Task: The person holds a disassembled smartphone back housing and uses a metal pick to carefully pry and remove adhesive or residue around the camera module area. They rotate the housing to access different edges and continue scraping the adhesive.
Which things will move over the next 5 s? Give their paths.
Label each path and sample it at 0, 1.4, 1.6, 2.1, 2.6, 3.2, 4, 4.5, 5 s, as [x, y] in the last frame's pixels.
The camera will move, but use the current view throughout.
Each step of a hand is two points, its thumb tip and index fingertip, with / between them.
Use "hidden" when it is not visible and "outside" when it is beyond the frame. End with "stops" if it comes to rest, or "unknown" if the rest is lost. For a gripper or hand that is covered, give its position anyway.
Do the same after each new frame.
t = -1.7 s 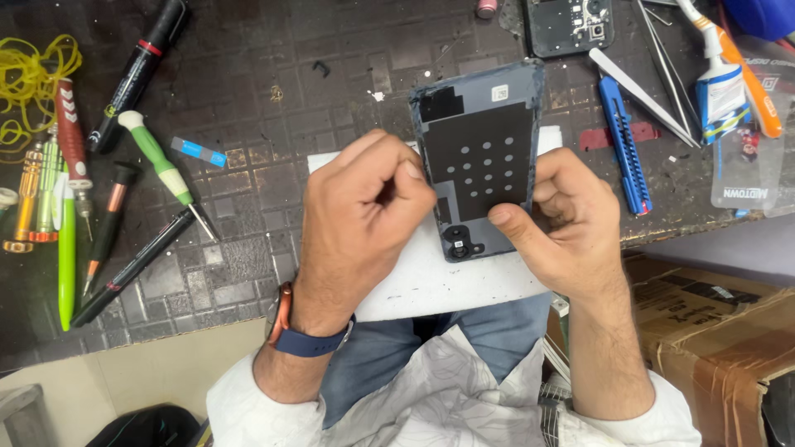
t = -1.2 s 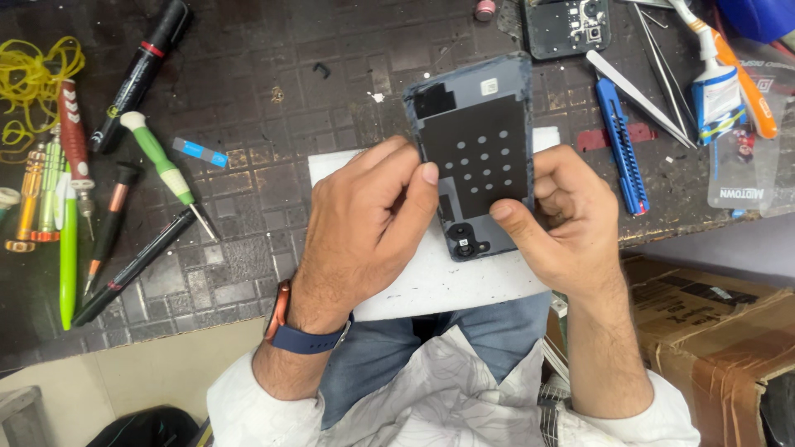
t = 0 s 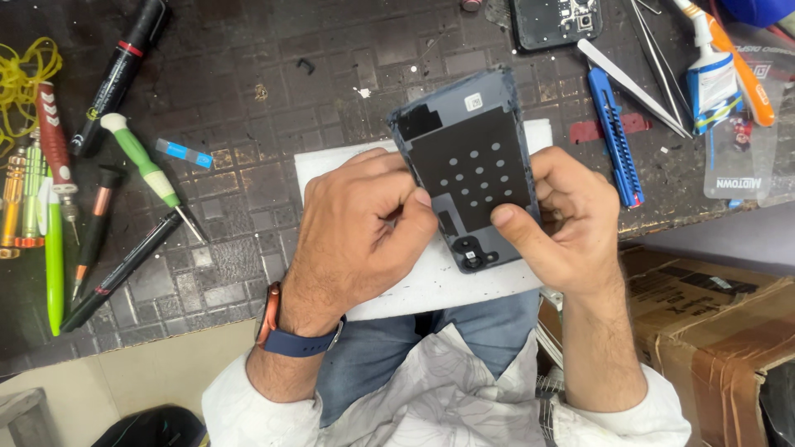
dark gray smartphone back cover: [470, 171] [486, 183] [483, 186] [543, 178] [499, 211] [477, 194] [508, 151] [494, 163] [484, 163]
left hand: [425, 197]/[400, 213] [430, 187]/[424, 187] [423, 194]/[429, 180] [424, 175]/[424, 155] [431, 190]/[432, 173] [413, 194]/[388, 194] [355, 182]/[359, 208] [420, 176]/[399, 178] [423, 173]/[419, 164]
right hand: [497, 210]/[512, 191] [495, 219]/[495, 179] [494, 221]/[492, 183] [515, 215]/[539, 180] [482, 227]/[513, 199] [484, 220]/[499, 194] [518, 202]/[523, 165] [513, 211]/[513, 176] [501, 208]/[509, 189]

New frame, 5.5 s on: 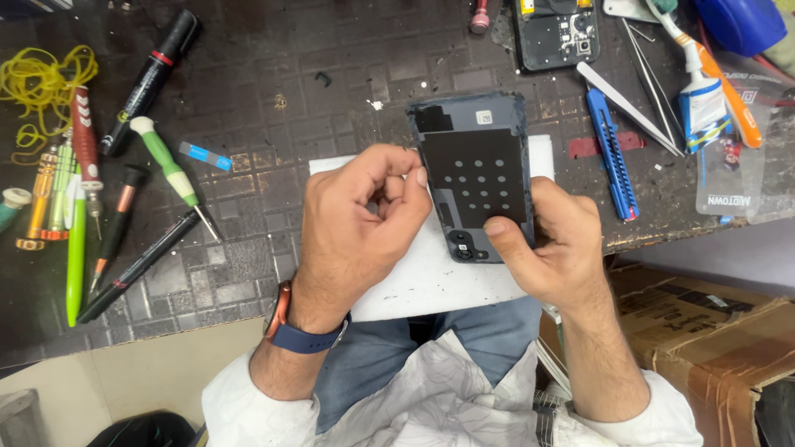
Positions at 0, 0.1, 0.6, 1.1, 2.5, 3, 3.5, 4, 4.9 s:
dark gray smartphone back cover: [476, 178] [474, 178] [467, 177] [474, 178] [490, 178] [469, 197] [497, 172] [530, 172] [541, 173]
left hand: [423, 174]/[419, 175] [422, 173]/[418, 171] [419, 176]/[406, 182] [381, 166]/[377, 178] [388, 147]/[372, 112] [407, 165]/[398, 180] [406, 194]/[405, 200] [425, 201]/[424, 202] [431, 187]/[427, 191]
right hand: [486, 221]/[498, 208] [484, 221]/[499, 210] [483, 217]/[495, 207] [492, 214]/[503, 206] [505, 215]/[508, 201] [498, 230]/[503, 226] [575, 167]/[602, 144] [609, 162]/[619, 155] [604, 163]/[635, 135]

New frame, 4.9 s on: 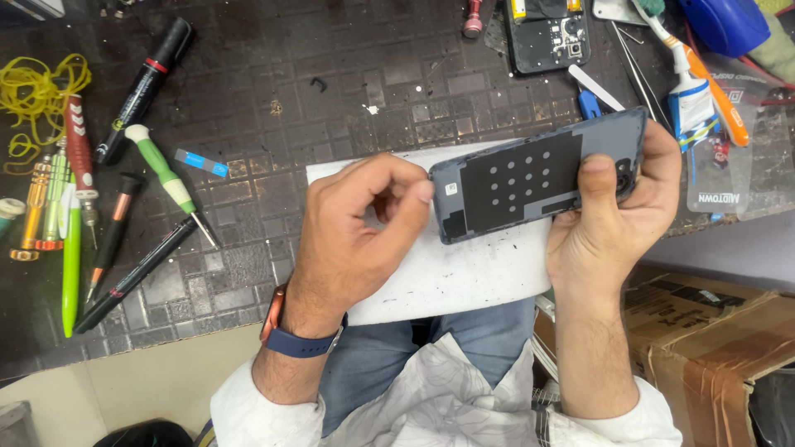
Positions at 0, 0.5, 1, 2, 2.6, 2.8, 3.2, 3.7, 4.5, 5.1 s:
dark gray smartphone back cover: [534, 176] [558, 193] [551, 194] [536, 198] [538, 203] [536, 207] [533, 210] [535, 207] [522, 218] [514, 222]
left hand: [427, 191]/[422, 195] [441, 229]/[435, 232] [428, 212]/[430, 215] [426, 246]/[422, 249] [447, 239]/[444, 236] [452, 241]/[447, 241] [447, 248]/[439, 243] [440, 240]/[438, 236] [394, 205]/[392, 210] [456, 224]/[452, 209]
right hand: [596, 166]/[625, 138] [623, 174]/[638, 157] [619, 174]/[636, 155] [594, 163]/[617, 138] [585, 164]/[609, 140] [579, 173]/[602, 146] [571, 178]/[595, 148] [573, 178]/[594, 145] [552, 172]/[570, 154] [542, 183]/[560, 154]

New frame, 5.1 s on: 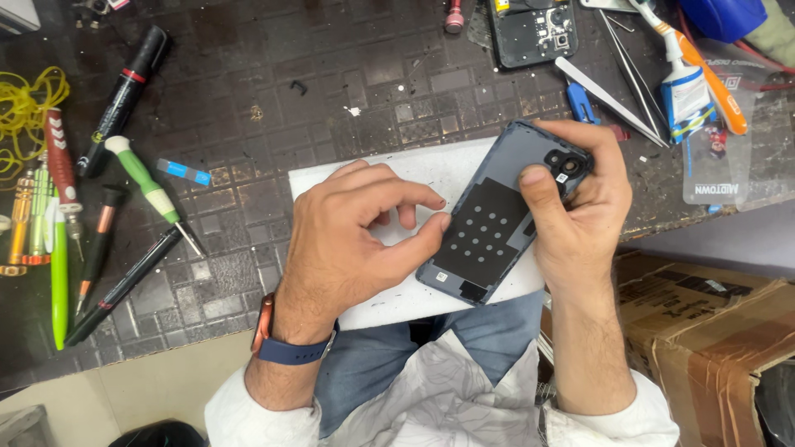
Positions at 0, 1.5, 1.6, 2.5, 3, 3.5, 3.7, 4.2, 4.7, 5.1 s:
dark gray smartphone back cover: [502, 214] [490, 221] [491, 221] [497, 219] [498, 216] [493, 221] [492, 221] [496, 217] [462, 245] [455, 257]
left hand: [439, 220]/[435, 204] [435, 225]/[434, 217] [435, 226]/[432, 217] [438, 212]/[427, 209] [443, 218]/[434, 219] [440, 225]/[432, 224] [436, 224]/[425, 228] [401, 205]/[394, 215] [436, 207]/[427, 165] [427, 200]/[422, 195]
right hand: [528, 173]/[547, 141] [515, 188]/[546, 154] [516, 187]/[547, 154] [520, 174]/[547, 148] [522, 177]/[547, 148] [513, 183]/[542, 154] [508, 182]/[535, 155] [519, 176]/[542, 148] [480, 200]/[486, 161] [464, 215]/[463, 176]

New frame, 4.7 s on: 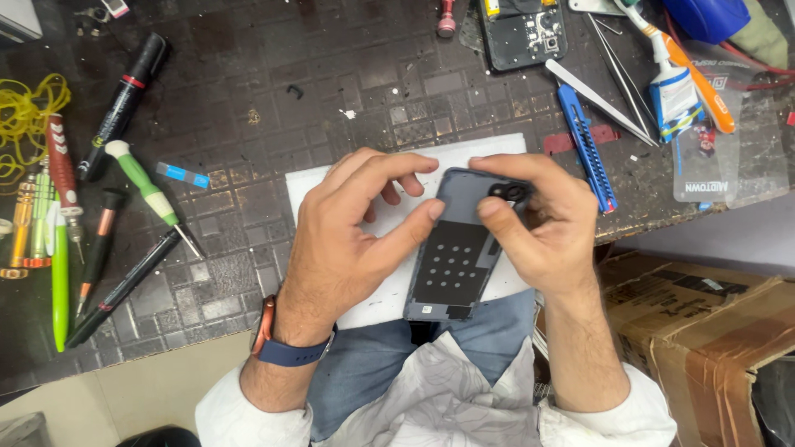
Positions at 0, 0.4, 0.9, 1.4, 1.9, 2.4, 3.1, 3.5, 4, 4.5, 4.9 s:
dark gray smartphone back cover: [462, 247] [456, 258] [427, 261] [445, 247] [457, 216] [469, 162] [549, 187] [547, 197] [556, 186] [554, 194] [552, 194]
left hand: [437, 208]/[428, 168] [428, 203]/[423, 198] [397, 191]/[390, 200] [402, 183]/[396, 190] [390, 179]/[387, 183] [369, 172]/[381, 166] [423, 212]/[419, 204] [413, 215]/[413, 213] [415, 201]/[415, 193] [422, 192]/[416, 182] [419, 194]/[415, 182]
right hand: [479, 203]/[485, 165] [465, 218]/[464, 180] [507, 180]/[489, 173] [514, 180]/[497, 176] [527, 184]/[530, 159] [525, 185]/[532, 141] [599, 206]/[630, 153] [530, 207]/[532, 181] [544, 196]/[569, 146] [533, 209]/[545, 173] [532, 209]/[535, 180]

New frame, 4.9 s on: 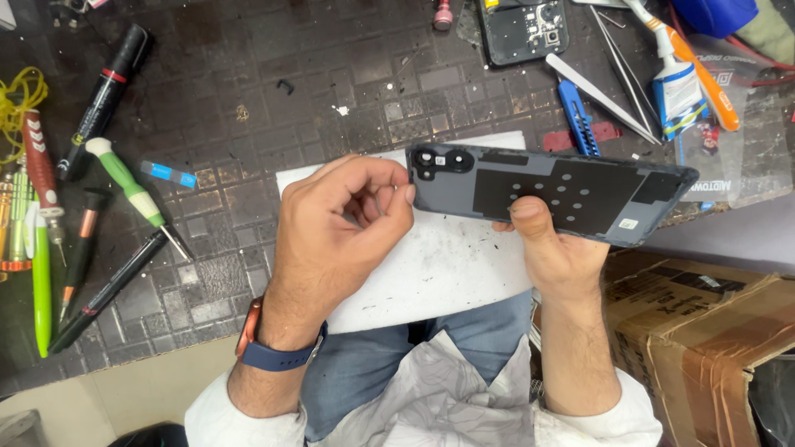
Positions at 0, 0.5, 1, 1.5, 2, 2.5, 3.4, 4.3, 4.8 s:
dark gray smartphone back cover: [547, 192] [531, 196] [536, 178] [540, 169] [541, 172] [547, 172] [540, 185] [526, 179] [544, 159]
left hand: [409, 194]/[404, 181] [406, 179]/[400, 178] [406, 182]/[392, 179] [408, 192]/[395, 188] [424, 199]/[403, 204] [378, 198]/[377, 209] [402, 182]/[400, 172] [400, 178]/[382, 179] [438, 222]/[424, 219]
right hand: [526, 209]/[528, 177] [494, 215]/[494, 196] [516, 193]/[522, 163] [522, 179]/[519, 163] [509, 174]/[515, 156] [520, 174]/[521, 157] [516, 198]/[501, 172] [501, 186]/[493, 159] [520, 161]/[505, 150]

